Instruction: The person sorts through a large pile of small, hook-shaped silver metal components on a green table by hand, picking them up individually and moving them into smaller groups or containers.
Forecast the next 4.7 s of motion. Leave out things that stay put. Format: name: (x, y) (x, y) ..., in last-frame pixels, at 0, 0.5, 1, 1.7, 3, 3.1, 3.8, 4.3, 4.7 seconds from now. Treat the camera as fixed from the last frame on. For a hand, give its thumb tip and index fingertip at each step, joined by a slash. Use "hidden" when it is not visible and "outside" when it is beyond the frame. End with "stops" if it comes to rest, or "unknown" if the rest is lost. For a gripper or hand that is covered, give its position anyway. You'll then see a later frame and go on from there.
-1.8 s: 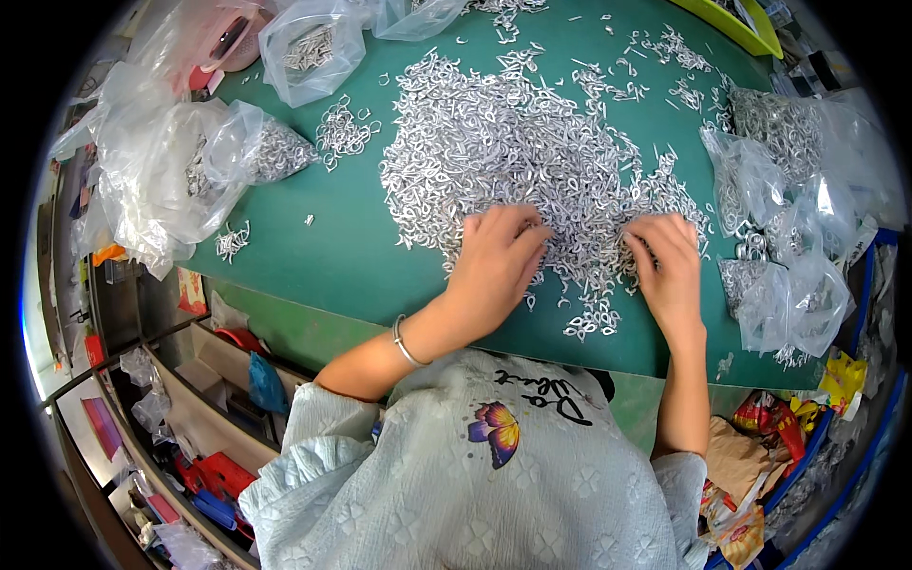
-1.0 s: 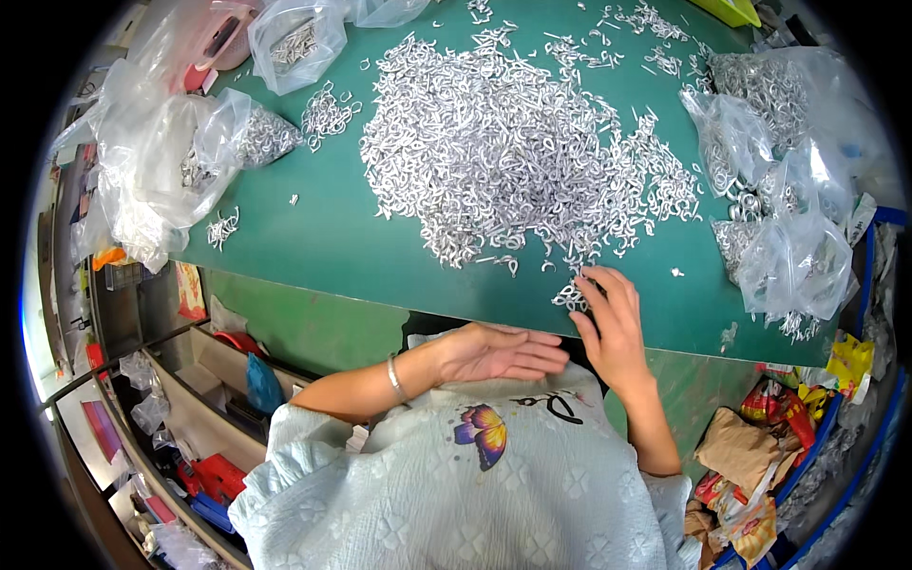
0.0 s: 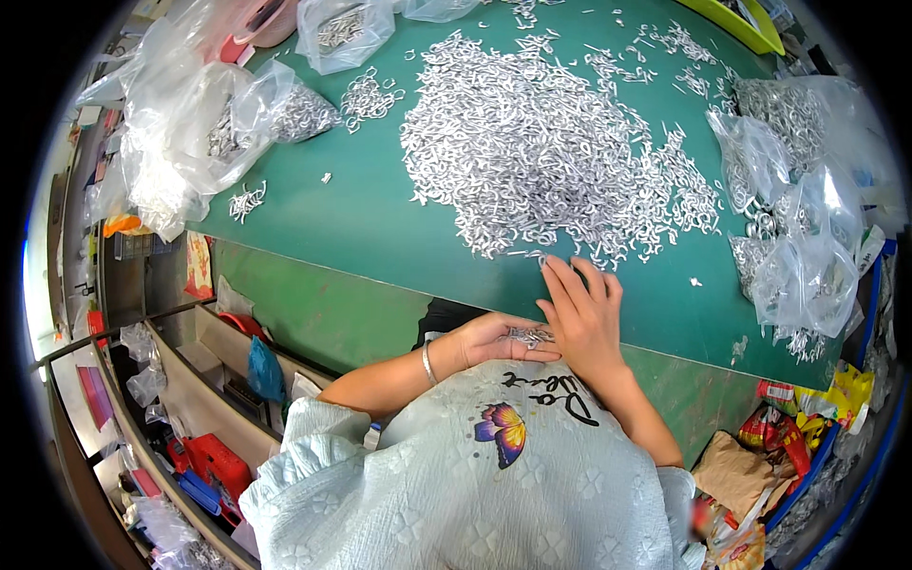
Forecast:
small bunch of silver metal loops: (529, 336) (528, 337) (531, 340) (532, 339) (800, 213) hidden hidden hidden hidden
left hand: (536, 315)/(556, 325) (532, 319)/(555, 324) (540, 315)/(564, 332) (541, 319)/(568, 325) (805, 189)/(797, 197) (818, 196)/(808, 202) (590, 300)/(617, 261) (570, 222)/(589, 184) (486, 129)/(484, 92)
right hand: (546, 307)/(548, 272) (553, 353)/(545, 320) (560, 331)/(558, 288) (561, 341)/(567, 299) (669, 297)/(678, 287) (673, 297)/(682, 288) (628, 270)/(653, 232) (642, 214)/(649, 183) (585, 165)/(578, 131)

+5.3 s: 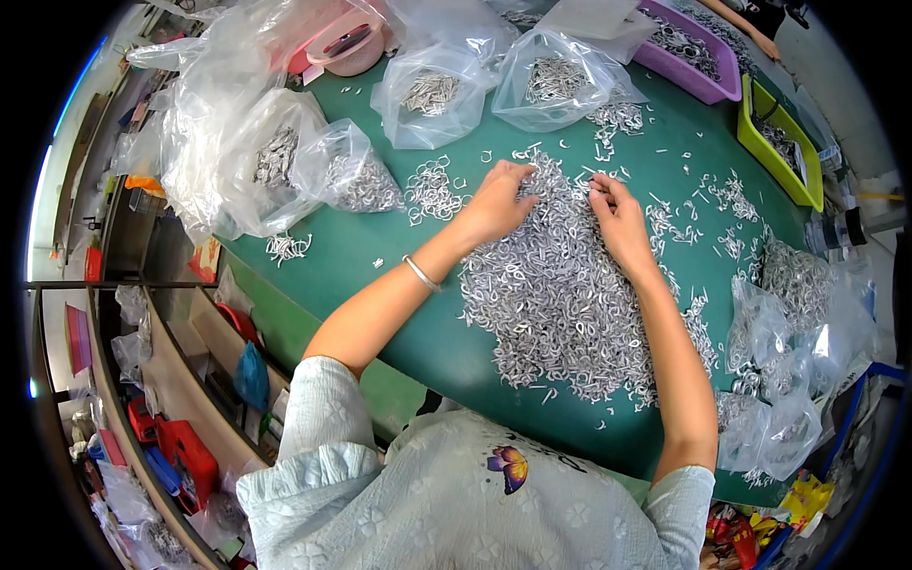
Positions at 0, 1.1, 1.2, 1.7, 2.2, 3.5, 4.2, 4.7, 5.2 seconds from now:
left hand: (533, 200)/(533, 167) (562, 309)/(596, 265) (557, 335)/(599, 307) (565, 248)/(578, 235) (551, 329)/(565, 320) (575, 435)/(589, 427) (584, 309)/(597, 296) (568, 328)/(578, 325) (544, 338)/(576, 325)
right hand: (589, 193)/(594, 177) (588, 280)/(586, 258) (597, 310)/(594, 289) (618, 289)/(619, 274) (599, 312)/(603, 301) (616, 349)/(625, 345) (611, 335)/(615, 334) (664, 425)/(668, 426) (628, 331)/(634, 330)

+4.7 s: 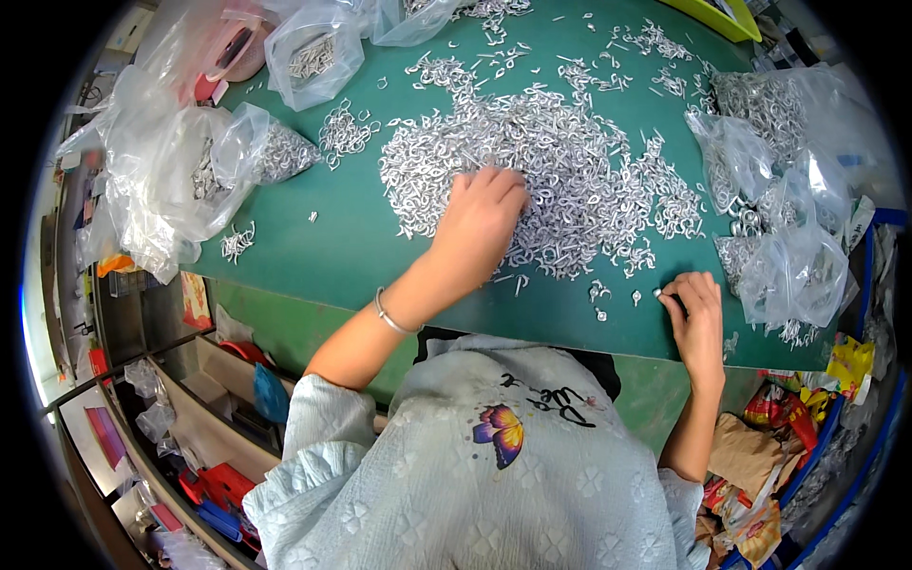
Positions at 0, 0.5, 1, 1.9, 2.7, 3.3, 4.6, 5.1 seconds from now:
small cluster of silver metal pieces: hidden hidden hidden hidden (662, 293) (641, 298) (679, 297) (679, 297)
left hand: (516, 210)/(524, 202) (495, 229)/(522, 203) (509, 190)/(522, 174) (497, 165)/(505, 149) (600, 253)/(618, 245) (614, 319)/(630, 303) (453, 162)/(459, 134) (453, 240)/(461, 213)
right hand: (669, 291)/(673, 290) (585, 194)/(591, 191) (669, 297)/(672, 289) (527, 214)/(527, 200) (673, 303)/(678, 295) (639, 308)/(645, 293) (516, 211)/(510, 169) (557, 256)/(545, 235)

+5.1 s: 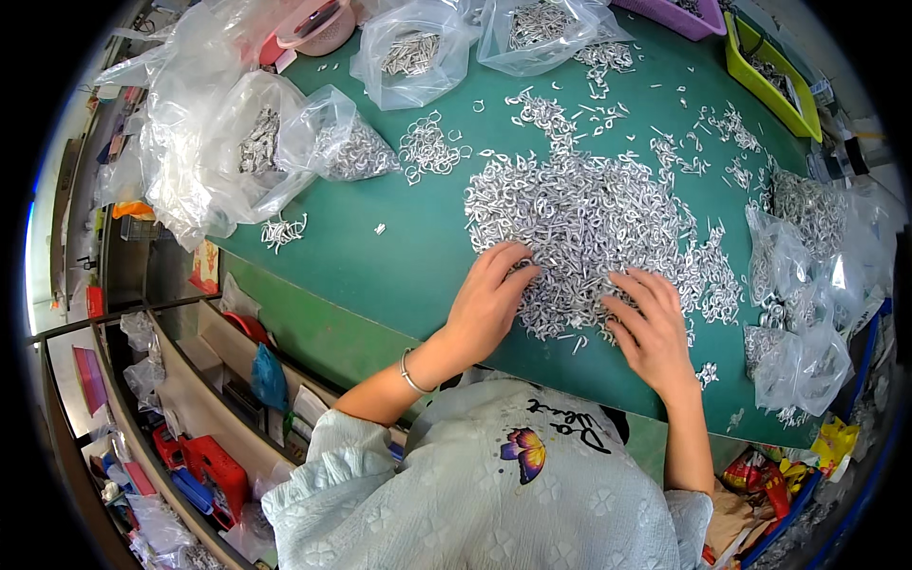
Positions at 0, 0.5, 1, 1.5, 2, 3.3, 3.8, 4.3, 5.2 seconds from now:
left hand: (521, 287)/(539, 265) (535, 269)/(542, 249) (526, 271)/(530, 254) (521, 256)/(522, 241) (523, 275)/(515, 261) (560, 264)/(564, 248) (533, 273)/(532, 254) (534, 243)/(529, 237) (551, 277)/(557, 266)
right hand: (614, 322)/(610, 302) (592, 267)/(590, 253) (662, 298)/(667, 295) (627, 291)/(626, 281) (551, 249)/(564, 249) (583, 284)/(579, 274) (595, 243)/(589, 236) (580, 241)/(587, 240) (653, 225)/(634, 220)

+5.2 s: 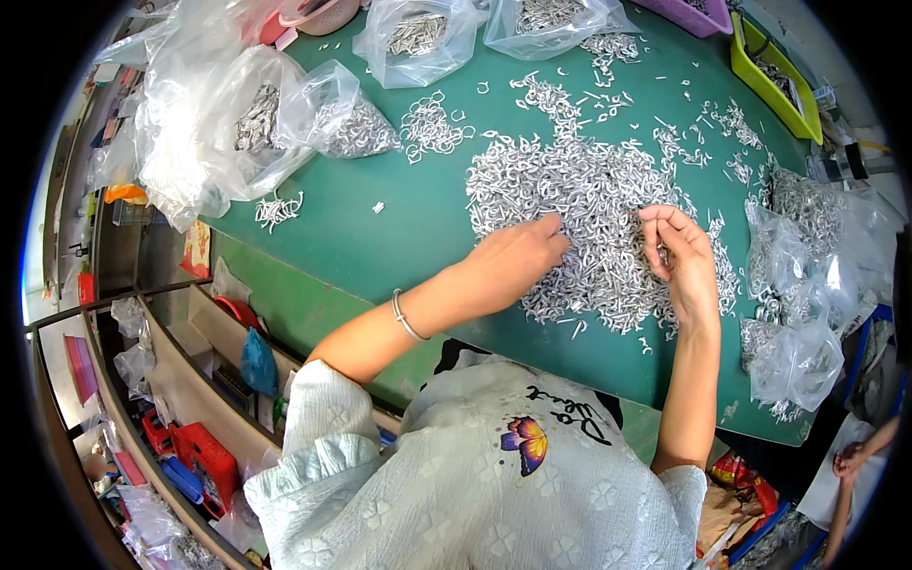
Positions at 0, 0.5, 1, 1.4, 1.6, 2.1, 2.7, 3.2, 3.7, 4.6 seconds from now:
handful of silver metal pieces: hidden hidden hidden hidden hidden (515, 132) (520, 155) (523, 173) hidden hidden
left hand: (552, 261)/(559, 250) (540, 159)/(551, 176) (585, 215)/(583, 199) (554, 252)/(570, 236) (548, 183)/(551, 174) (522, 133)/(533, 133) (533, 168)/(534, 162) (526, 163)/(536, 164) (539, 200)/(557, 207) (570, 263)/(590, 265)
right hand: (656, 213)/(637, 208) (646, 168)/(648, 166) (614, 225)/(614, 198) (620, 287)/(612, 264) (632, 251)/(626, 239) (611, 209)/(605, 202) (601, 226)/(597, 207) (582, 221)/(583, 207) (611, 230)/(613, 218) (666, 251)/(659, 242)

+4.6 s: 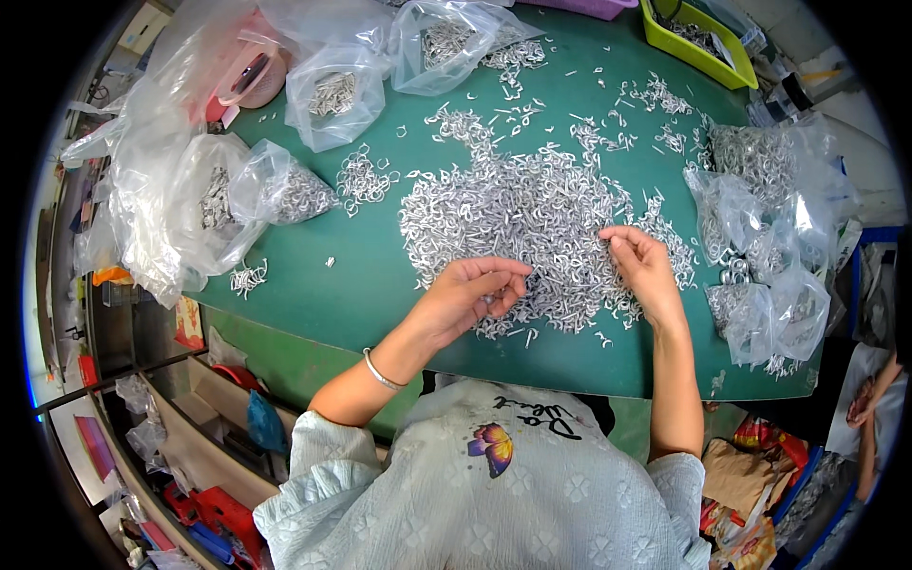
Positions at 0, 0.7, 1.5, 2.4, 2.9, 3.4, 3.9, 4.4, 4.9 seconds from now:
handful of silver metal pieces: hidden hidden (499, 248) (465, 228) (508, 278) (555, 335) (619, 335) (666, 340) hidden
left hand: (506, 277)/(527, 274) (526, 302)/(536, 297) (525, 250)/(521, 249) (500, 231)/(483, 231) (493, 277)/(497, 269) (540, 311)/(563, 298) (597, 342)/(627, 339) (544, 277)/(562, 273) (535, 226)/(542, 195)
right hand: (606, 241)/(598, 235) (629, 253)/(613, 239) (609, 270)/(599, 262) (549, 288)/(543, 269) (573, 301)/(571, 284) (590, 306)/(566, 305) (628, 311)/(612, 313) (675, 338)/(671, 336) (588, 246)/(586, 213)

